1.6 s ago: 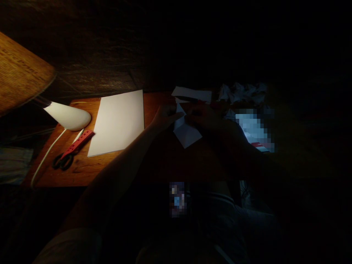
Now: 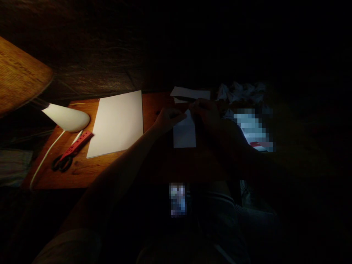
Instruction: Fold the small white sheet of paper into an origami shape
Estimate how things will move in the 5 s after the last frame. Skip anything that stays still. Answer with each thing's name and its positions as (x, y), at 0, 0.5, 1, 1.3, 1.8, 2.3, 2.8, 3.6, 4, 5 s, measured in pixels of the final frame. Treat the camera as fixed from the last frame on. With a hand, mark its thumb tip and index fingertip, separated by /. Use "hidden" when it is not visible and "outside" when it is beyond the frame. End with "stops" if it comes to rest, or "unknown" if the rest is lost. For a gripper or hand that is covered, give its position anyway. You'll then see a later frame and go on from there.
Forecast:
small folded white origami paper: (185, 132) (186, 129) (187, 124) (187, 125) (185, 127) (184, 125) (183, 127) (183, 127) (186, 121) (186, 112)
left hand: (189, 116)/(178, 123) (188, 116)/(177, 123) (186, 112)/(178, 119) (185, 114)/(175, 120) (185, 116)/(176, 119) (185, 115)/(174, 119) (183, 115)/(173, 119) (183, 116)/(173, 119) (183, 109)/(174, 116) (179, 106)/(171, 112)
right hand: (186, 101)/(196, 111) (178, 112)/(188, 115) (190, 100)/(196, 108) (190, 100)/(196, 108) (188, 102)/(196, 110) (196, 93)/(196, 106) (191, 100)/(196, 108) unknown

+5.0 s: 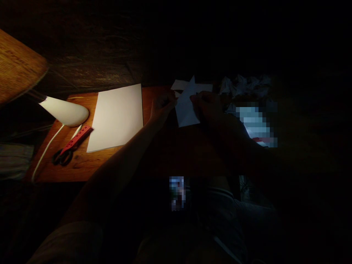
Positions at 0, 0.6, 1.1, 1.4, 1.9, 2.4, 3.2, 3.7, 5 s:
small folded white origami paper: (187, 106) (184, 112) (184, 120) (181, 120) (181, 122) (183, 124) (185, 129) (184, 127) (182, 127)
left hand: (180, 101)/(171, 106) (179, 98)/(171, 106) (183, 105)/(173, 110) (180, 103)/(171, 108) (180, 99)/(171, 107) (180, 99)/(171, 107) (179, 96)/(172, 105) (177, 92)/(170, 105) (183, 108)/(176, 110)
right hand: (189, 95)/(197, 105) (182, 101)/(195, 108) (181, 107)/(190, 111) (178, 110)/(191, 114) (178, 110)/(191, 115) (178, 115)/(189, 118) (180, 120)/(188, 122) (181, 118)/(189, 120) (180, 109)/(190, 113)

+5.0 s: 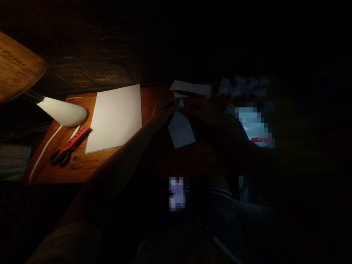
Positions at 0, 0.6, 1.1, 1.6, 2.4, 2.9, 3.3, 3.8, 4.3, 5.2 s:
small folded white origami paper: (181, 128) (185, 126) (187, 119) (187, 117) (188, 106) (184, 113) (183, 112) (183, 115) (182, 111) (184, 112)
left hand: (181, 108)/(175, 111) (185, 112)/(179, 115) (181, 110)/(174, 113) (179, 110)/(172, 112) (184, 106)/(178, 102) (184, 104)/(180, 102) (181, 101)/(180, 98) (186, 110)/(183, 101) (175, 102)/(174, 99) (179, 107)/(176, 97)
right hand: (179, 109)/(188, 113) (189, 98)/(195, 105) (197, 93)/(200, 101) unknown

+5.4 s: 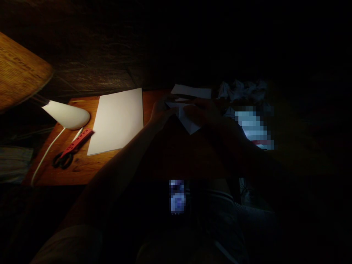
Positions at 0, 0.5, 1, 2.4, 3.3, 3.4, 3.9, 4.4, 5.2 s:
small folded white origami paper: (185, 116) (186, 121) (185, 119) (185, 117) (179, 104) (181, 101) (187, 96) (189, 99) (187, 107)
left hand: (180, 110)/(175, 98) (185, 110)/(178, 103) (175, 97)/(171, 107) (176, 101)/(176, 101) (175, 99)/(169, 98) (175, 99)/(169, 97) (182, 107)/(175, 101) (186, 114)/(181, 108) (183, 105)/(176, 112)
right hand: (184, 106)/(185, 109) (182, 111)/(186, 114) (184, 107)/(189, 112) (182, 106)/(189, 110) (182, 113)/(186, 105) (185, 108)/(191, 99) (187, 101)/(192, 98) (185, 105)/(190, 104) (189, 104)/(195, 107)

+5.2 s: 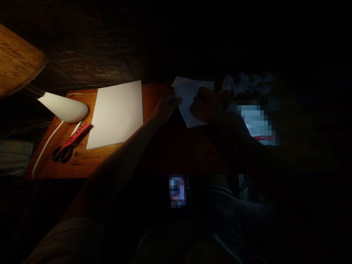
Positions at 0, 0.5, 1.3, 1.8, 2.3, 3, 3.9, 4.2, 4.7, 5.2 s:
small folded white origami paper: (189, 101) (190, 106) (188, 107) (187, 111) (187, 112) (188, 111) (188, 119) (189, 118) (187, 120) (187, 121)
left hand: (184, 98)/(177, 106) (186, 103)/(182, 99) (181, 94)/(175, 104) (178, 94)/(174, 106) (185, 100)/(178, 103) (190, 106)/(180, 109) (186, 113)/(180, 116) (188, 112)/(180, 116) (187, 114)/(179, 114) (186, 114)/(179, 115)
right hand: (191, 97)/(196, 101) (189, 98)/(193, 97) (191, 100)/(194, 90) (187, 104)/(187, 102) (182, 110)/(184, 104) (189, 94)/(192, 100) (186, 101)/(189, 105) (186, 102)/(188, 104) (185, 102)/(187, 103) (185, 97)/(190, 105)

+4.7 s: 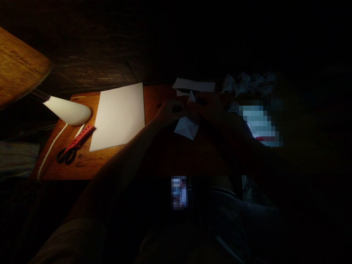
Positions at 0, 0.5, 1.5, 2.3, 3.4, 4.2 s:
small folded white origami paper: (188, 121) (189, 122) (188, 124) (187, 111) stops
left hand: (188, 115)/(180, 115) (187, 115)/(180, 117) (189, 115)/(182, 118) (183, 104)/(178, 110) stops
right hand: (186, 103)/(188, 104) (186, 99)/(191, 106) (190, 98)/(192, 103) (186, 101)/(189, 104) (187, 99)/(194, 107) (191, 104)/(195, 108)

